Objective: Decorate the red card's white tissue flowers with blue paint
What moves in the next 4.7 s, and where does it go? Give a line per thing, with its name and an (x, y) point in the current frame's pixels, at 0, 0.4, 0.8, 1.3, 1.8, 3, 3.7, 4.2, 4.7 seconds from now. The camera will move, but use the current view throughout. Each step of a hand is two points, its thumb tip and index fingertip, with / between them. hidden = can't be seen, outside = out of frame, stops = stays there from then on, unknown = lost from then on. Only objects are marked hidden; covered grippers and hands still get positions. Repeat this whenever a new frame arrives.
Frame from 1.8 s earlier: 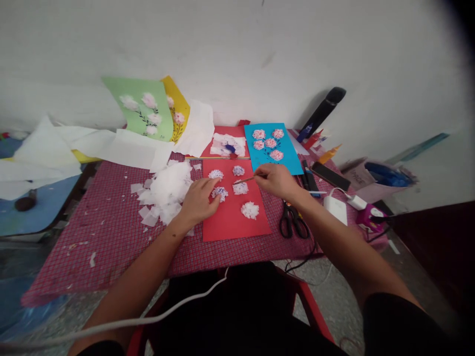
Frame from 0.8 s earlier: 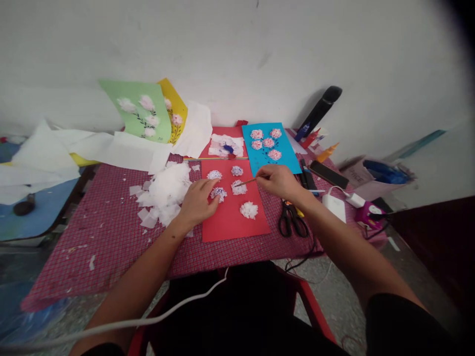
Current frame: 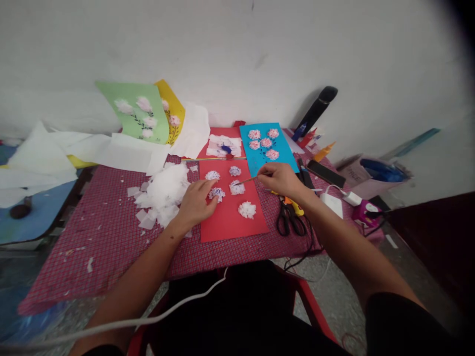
thin wooden paint stick: (248, 180) (249, 179) (245, 179) (241, 146) (239, 150) (246, 186) (249, 187) (251, 182) (255, 186)
right hand: (262, 177)/(259, 180) (262, 176)/(258, 179) (259, 176)/(255, 179) (253, 146)/(249, 148) (250, 149)/(246, 151) (258, 183)/(256, 186) (260, 183)/(259, 186) (264, 181)/(263, 184) (267, 183)/(266, 185)

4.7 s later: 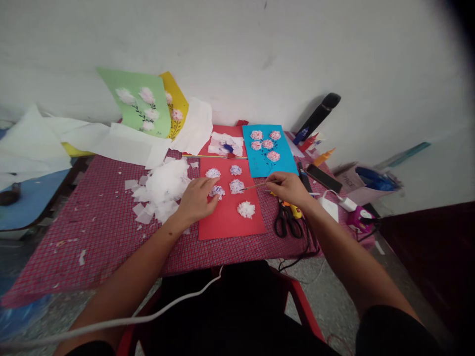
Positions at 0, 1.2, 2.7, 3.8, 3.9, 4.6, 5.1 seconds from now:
thin wooden paint stick: (255, 186) (260, 183) (256, 197) (253, 198) (253, 198) (254, 197) (256, 177)
right hand: (268, 183)/(266, 186) (273, 183)/(270, 186) (259, 202)/(255, 199) (256, 204)/(251, 201) (257, 205)/(252, 201) (259, 202)/(254, 199) (268, 185)/(262, 181)

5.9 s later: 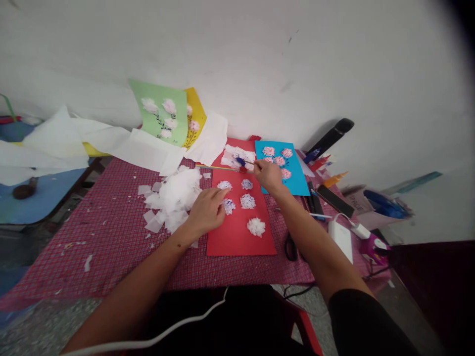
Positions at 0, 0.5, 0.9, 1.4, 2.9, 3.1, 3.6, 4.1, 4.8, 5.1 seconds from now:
thin wooden paint stick: (252, 163) (254, 164) (255, 165) (259, 164) (267, 206) stops
right hand: (258, 167)/(254, 167) (259, 167)/(255, 166) (260, 169)/(256, 168) (270, 170)/(264, 168) (279, 213)/(274, 211) stops

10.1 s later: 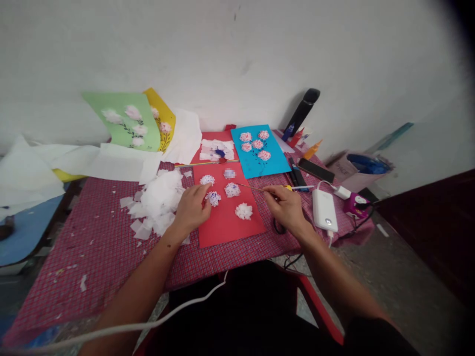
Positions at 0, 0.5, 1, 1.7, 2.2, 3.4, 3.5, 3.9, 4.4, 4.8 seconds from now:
thin wooden paint stick: (252, 188) (249, 192) (249, 192) (251, 192) (251, 192) (245, 175) (246, 177) (252, 178) (250, 179) (249, 180)
left hand: (207, 199)/(212, 184) (207, 199)/(211, 184) (207, 198)/(210, 184) (207, 198)/(211, 184) (207, 199)/(211, 184) (201, 196)/(204, 179) stops
right hand: (265, 193)/(259, 193) (258, 198)/(253, 196) (259, 197)/(253, 196) (261, 197)/(256, 197) (262, 196)/(257, 196) (258, 174)/(258, 172) stops

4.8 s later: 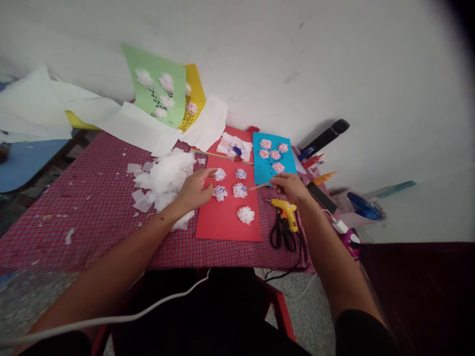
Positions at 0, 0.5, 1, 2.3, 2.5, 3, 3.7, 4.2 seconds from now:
thin wooden paint stick: (260, 186) (277, 201) (277, 213) (270, 217) (278, 217) (268, 161) (248, 153) (251, 154)
left hand: (209, 184)/(218, 170) (208, 183)/(218, 170) (204, 178)/(211, 175) (216, 192)/(223, 190) (216, 191)/(223, 189) (208, 179)/(214, 175) (207, 178)/(212, 175) (205, 177)/(210, 173)
right hand: (270, 180)/(274, 183) (292, 208)/(290, 207) (281, 234)/(282, 227) (283, 235)/(282, 229) (287, 237)/(286, 231) (282, 165)/(278, 165) (255, 152)/(250, 153) (259, 155)/(256, 156)

